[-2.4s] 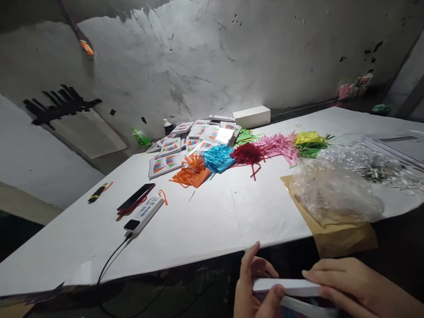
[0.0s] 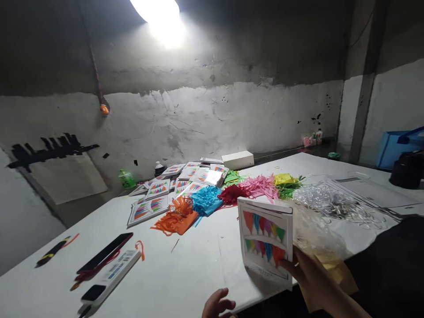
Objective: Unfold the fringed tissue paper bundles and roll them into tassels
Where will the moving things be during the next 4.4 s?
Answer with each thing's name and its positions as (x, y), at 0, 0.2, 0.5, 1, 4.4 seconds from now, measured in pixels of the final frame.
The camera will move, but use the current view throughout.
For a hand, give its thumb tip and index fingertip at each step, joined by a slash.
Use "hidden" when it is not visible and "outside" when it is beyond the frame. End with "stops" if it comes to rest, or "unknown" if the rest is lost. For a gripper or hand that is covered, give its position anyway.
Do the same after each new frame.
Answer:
white box with colorful bunting print: (266, 243) (265, 246) (255, 317) outside hidden

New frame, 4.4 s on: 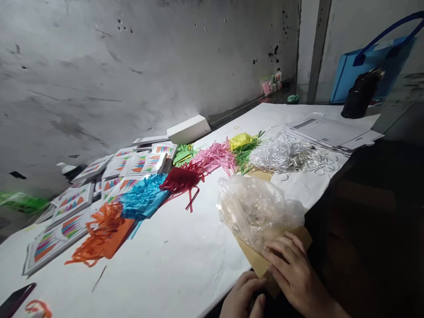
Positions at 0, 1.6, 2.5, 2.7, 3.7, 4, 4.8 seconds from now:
white box with colorful bunting print: hidden (230, 306) outside outside outside outside outside
right hand: (277, 265)/(260, 255) (299, 255)/(301, 249) (248, 270)/(236, 258) (248, 264)/(238, 259) (246, 260)/(240, 272) (245, 262)/(241, 274) unknown

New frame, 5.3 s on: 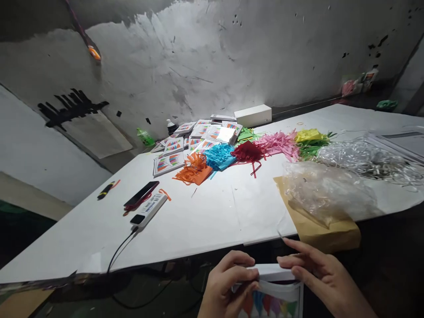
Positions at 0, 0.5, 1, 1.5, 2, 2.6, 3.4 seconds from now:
white box with colorful bunting print: (272, 293) (259, 292) (278, 292) (267, 285) (266, 289) (267, 287) (265, 283)
small clear sticker: (280, 235) (279, 242) (284, 249) hidden hidden hidden hidden
left hand: (257, 283)/(261, 279) (290, 283)/(298, 291) (257, 278)/(262, 277) (250, 278)/(253, 276) (254, 283)/(251, 278) (253, 283)/(254, 279) (251, 280)/(254, 276)
right hand: (293, 270)/(284, 243) (290, 273)/(280, 249) (293, 285)/(292, 256) (285, 286)/(290, 289) (275, 278)/(280, 283) (280, 287)/(283, 288) (274, 268)/(272, 249)

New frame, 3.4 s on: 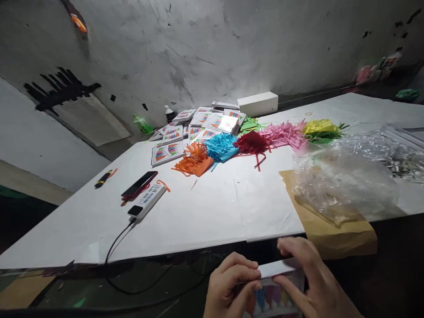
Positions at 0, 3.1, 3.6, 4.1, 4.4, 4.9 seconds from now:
white box with colorful bunting print: (273, 290) (276, 293) (280, 288) (304, 294) (298, 296) (296, 292)
right hand: (283, 273)/(282, 252) (305, 301)/(302, 277) (307, 302)/(304, 274) unknown

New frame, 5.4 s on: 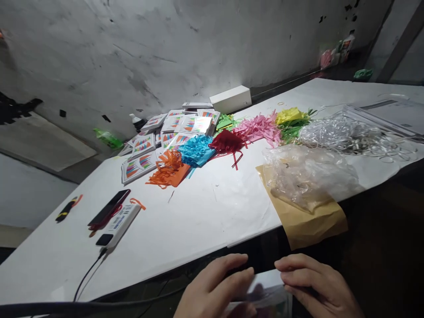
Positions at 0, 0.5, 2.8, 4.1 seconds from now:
white box with colorful bunting print: (264, 296) (255, 306) (255, 294) (248, 296)
left hand: (252, 302)/(256, 275) (245, 308)/(248, 291) (239, 287)/(249, 278) (237, 279)/(248, 271)
right hand: (289, 285)/(282, 285) (271, 303)/(272, 292) unknown

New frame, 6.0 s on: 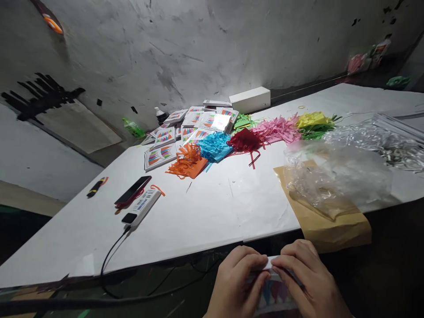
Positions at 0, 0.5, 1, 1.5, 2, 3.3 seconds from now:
left hand: (265, 274)/(270, 266) (256, 269)/(271, 264) (255, 258)/(265, 256) (256, 257)/(268, 257) (258, 257)/(269, 254) (265, 258)/(268, 259)
right hand: (283, 264)/(274, 268) (290, 278)/(278, 283) (286, 275)/(284, 280) (280, 268)/(275, 269) (281, 266)/(276, 267) (280, 256)/(273, 255)

